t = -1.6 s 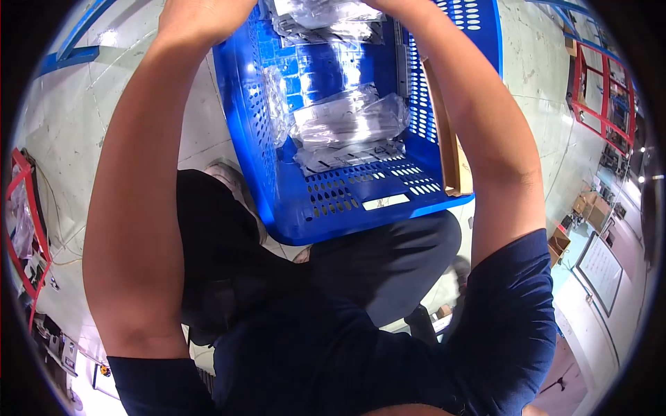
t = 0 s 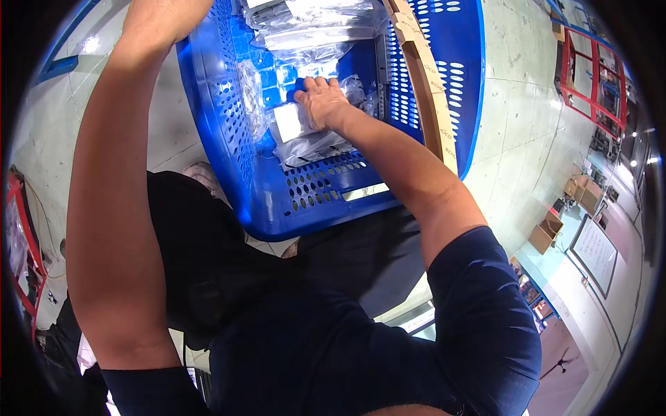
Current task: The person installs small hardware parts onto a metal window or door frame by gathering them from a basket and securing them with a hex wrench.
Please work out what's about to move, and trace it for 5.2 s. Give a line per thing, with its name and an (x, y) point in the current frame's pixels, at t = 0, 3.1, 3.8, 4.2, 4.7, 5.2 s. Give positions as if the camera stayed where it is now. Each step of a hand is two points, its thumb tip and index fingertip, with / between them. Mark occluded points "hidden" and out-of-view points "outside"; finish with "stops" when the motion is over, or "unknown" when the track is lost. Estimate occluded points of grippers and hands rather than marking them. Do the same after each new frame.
red-handled hex wrench with metal rod: hidden hidden hidden outside (162, 232) outside
clear bag of long silver hardware: (315, 112) (320, 36) stops
left hand: outside outside outside outside (179, 330)/(184, 305) outside
right hand: (312, 115)/(300, 94) (261, 123)/(264, 114) (280, 143)/(273, 126) (312, 212)/(312, 185) (361, 309)/(366, 275) (400, 366)/(399, 337)

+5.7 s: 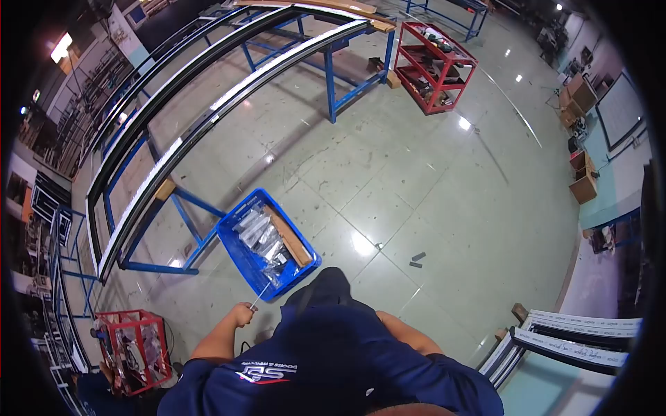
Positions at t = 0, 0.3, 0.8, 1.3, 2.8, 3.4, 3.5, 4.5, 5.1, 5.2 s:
red-handled hex wrench with metal rod: (257, 300) (249, 251) (393, 101) (370, 114) (424, 54) (418, 80) (419, 77) (421, 61) stops
left hand: (253, 308)/(256, 309) (255, 260)/(257, 261) (389, 105)/(388, 109) (371, 117)/(369, 121) (426, 55)/(425, 58) (431, 84)/(430, 89) (431, 81)/(430, 85) (430, 64)/(428, 68) (429, 58)/(428, 62) (429, 63)/(428, 67)
right hand: (374, 317)/(376, 315) (387, 291)/(389, 291) (451, 221)/(449, 223) (483, 172)/(482, 176) (466, 52)/(466, 52) (468, 55)/(468, 56) (468, 54)/(467, 54) (465, 58)/(464, 58) (466, 50)/(466, 51) (465, 51)/(465, 52)

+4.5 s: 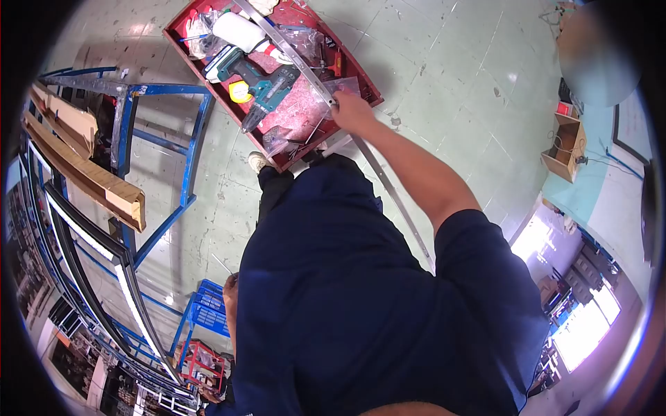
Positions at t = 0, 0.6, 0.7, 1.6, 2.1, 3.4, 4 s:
red-handled hex wrench with metal rod: (225, 268) (222, 262) (225, 267) (239, 269) (207, 283) (142, 263) (107, 256)
small clear zip bag: (339, 94) (337, 77) (336, 67) (330, 62) (330, 62) hidden hidden
long narrow cardboard box: (83, 172) (83, 172) (83, 172) (83, 172) (95, 173) (71, 196) (71, 196)
wide opened cardboard box: (65, 120) (65, 120) (65, 120) (65, 120) (65, 120) (72, 118) (68, 88)
left hand: (238, 274)/(241, 271) (232, 270)/(234, 265) (238, 273)/(240, 270) (247, 272)/(247, 267) (215, 288)/(216, 285) (140, 262)/(147, 264) (106, 254)/(112, 252)
right hand: (337, 108)/(339, 95) (345, 66)/(347, 60) (345, 59)/(347, 55) (319, 56)/(326, 43) (123, 203)/(127, 183) (81, 97)/(81, 96) (89, 58)/(89, 58)

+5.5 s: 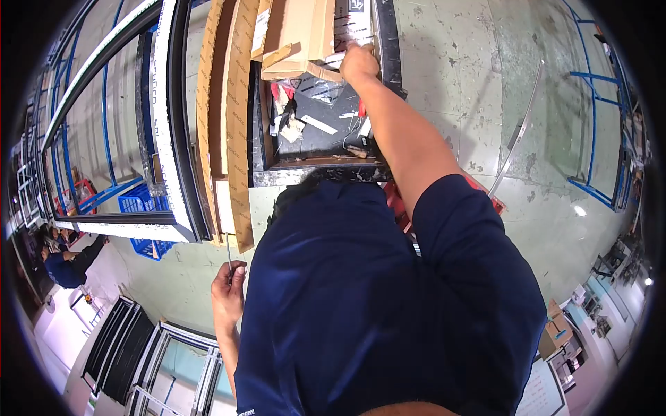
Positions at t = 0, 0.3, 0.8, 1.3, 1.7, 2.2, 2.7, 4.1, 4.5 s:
red-handled hex wrench with metal rod: (230, 263) (233, 254) (222, 259) (202, 320) (196, 347) (186, 332) (168, 344) (99, 314) (76, 282)
large Schüco-printed plastic bag: (338, 64) (338, 64) (356, 82) (222, 211) (168, 277) (183, 288) (163, 303) (106, 288) (86, 257)
wide opened cardboard box: (297, 36) (279, 15) (279, 15) (279, 15) (279, 15) (279, 15) hidden hidden hidden
left hand: (241, 267)/(243, 268) (243, 258)/(244, 257) (227, 263)/(235, 261) (201, 317)/(181, 316) (179, 343)/(180, 336) (176, 326)/(177, 322) (164, 339)/(162, 337) (99, 312)/(99, 309) (76, 280)/(76, 278)
right hand: (342, 60)/(355, 46) (344, 51)/(359, 21) (358, 104)/(361, 98) (186, 314)/(183, 302) (164, 337)/(153, 332) (143, 316)/(136, 316) (131, 327)/(126, 327) (84, 300)/(82, 298) (65, 269)/(65, 267)

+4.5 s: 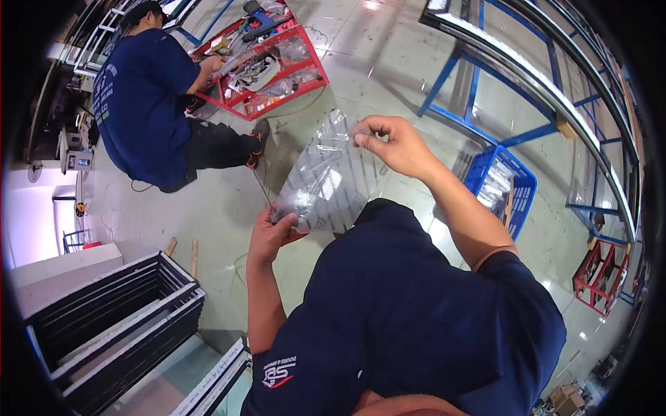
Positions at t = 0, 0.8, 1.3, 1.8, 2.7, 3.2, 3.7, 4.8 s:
red-handled hex wrench with metal rod: (277, 216) (246, 23) outside outside outside outside outside outside
large Schüco-printed plastic bag: (328, 179) (271, 10) outside outside outside outside outside outside
left hand: (293, 212)/(293, 204) (253, 24)/(256, 23) outside outside outside outside outside outside
right hand: (360, 139)/(355, 132) (283, 8)/(281, 11) outside outside outside outside outside unknown

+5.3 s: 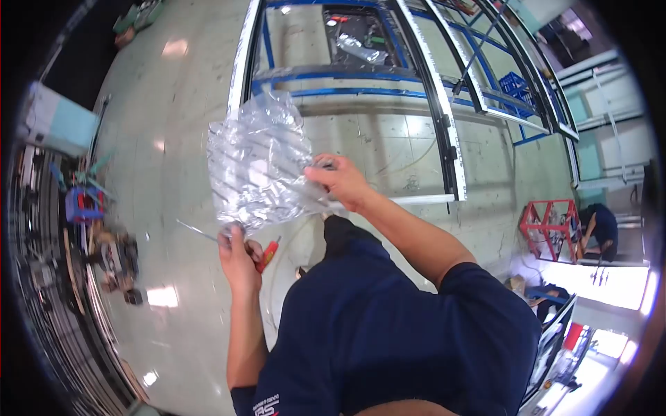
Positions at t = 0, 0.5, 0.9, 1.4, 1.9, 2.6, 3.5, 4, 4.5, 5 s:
red-handled hex wrench with metal rod: (248, 250) (261, 183) (285, 157) (285, 190) (287, 221) (318, 182) (299, 216) (328, 195) (336, 174) (341, 172)
large Schüco-printed plastic bag: (265, 161) (357, 25) (352, 35) (352, 35) (352, 35) (352, 35) (352, 35) hidden hidden hidden
small clear bag of dark hardware parts: (325, 168) (380, 50) (334, 96) (295, 152) (301, 198) (273, 177) (271, 186) (293, 181) (288, 179) (296, 188)
left hand: (234, 227)/(239, 226) (261, 160)/(232, 162) (287, 128)/(267, 109) (287, 150)/(292, 148) (307, 202)/(309, 204) (276, 181)/(276, 170) (258, 157)/(265, 156) (293, 196)/(294, 182) (292, 202)/(292, 182) (285, 191)/(290, 172)
right hand: (308, 169)/(310, 165) (373, 54)/(373, 57) (334, 94)/(334, 88) (293, 163)/(302, 140) (294, 164)/(291, 172) (296, 172)/(298, 172) (296, 214)/(287, 205) (312, 169)/(313, 173) (320, 166)/(328, 162) (316, 180)/(322, 178)

